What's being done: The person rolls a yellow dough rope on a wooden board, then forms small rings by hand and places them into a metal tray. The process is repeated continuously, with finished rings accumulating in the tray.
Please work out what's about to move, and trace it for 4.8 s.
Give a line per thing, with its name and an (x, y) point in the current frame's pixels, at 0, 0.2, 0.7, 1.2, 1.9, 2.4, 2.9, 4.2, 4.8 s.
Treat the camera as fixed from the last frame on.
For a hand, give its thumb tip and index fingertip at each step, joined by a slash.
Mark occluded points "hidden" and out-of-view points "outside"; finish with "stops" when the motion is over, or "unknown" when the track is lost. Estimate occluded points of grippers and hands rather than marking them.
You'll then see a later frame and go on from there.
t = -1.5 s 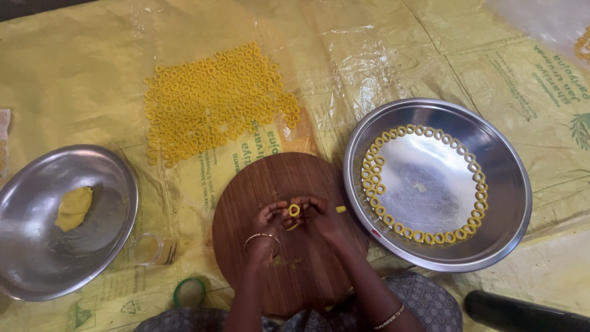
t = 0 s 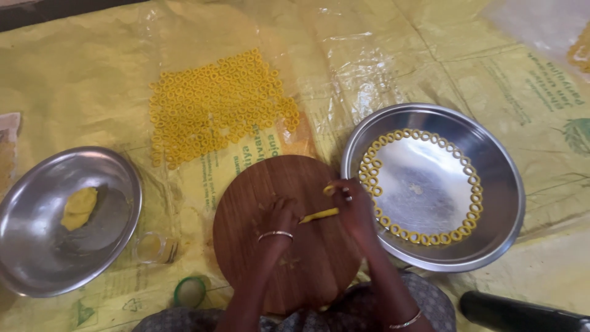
small yellow dough ring: (329, 190) (388, 164) hidden hidden hidden hidden (393, 155) (383, 162) (383, 162)
yellow dough rope: (318, 216) (318, 216) (318, 216) (318, 216) (318, 216) (318, 216) (318, 216) (318, 216) (303, 235)
left hand: (298, 213)/(294, 201) (303, 197)/(301, 190) (308, 205)/(303, 197) (311, 208)/(306, 196) (304, 205)/(305, 187) (305, 204)/(307, 187) (306, 203)/(308, 187) (312, 199)/(309, 186) (294, 240)/(288, 230)
right hand: (337, 192)/(336, 185) (392, 166)/(391, 161) (400, 158)/(400, 155) (398, 157)/(399, 153) (404, 155)/(400, 153) (403, 157)/(402, 154) (402, 156)/(400, 151) (347, 195)/(345, 190) (331, 233)/(324, 217)

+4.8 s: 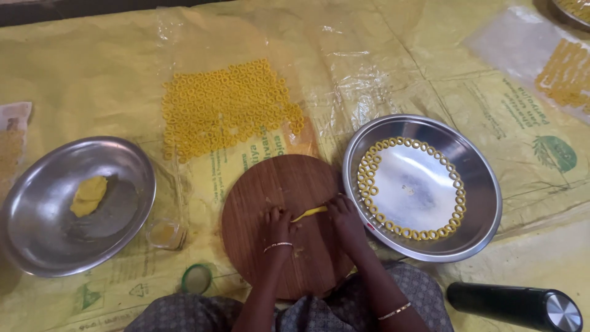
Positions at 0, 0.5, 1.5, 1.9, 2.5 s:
yellow dough rope: (312, 212) (302, 214) (286, 218) (296, 215) (296, 215)
left hand: (296, 224)/(292, 215) (283, 220)/(282, 217) (261, 226)/(266, 216) (265, 225)/(268, 218) (262, 250)/(251, 214)
right hand: (333, 215)/(327, 201) (326, 221)/(316, 207) (298, 239)/(292, 212) (281, 240)/(278, 217) (279, 241)/(279, 216)

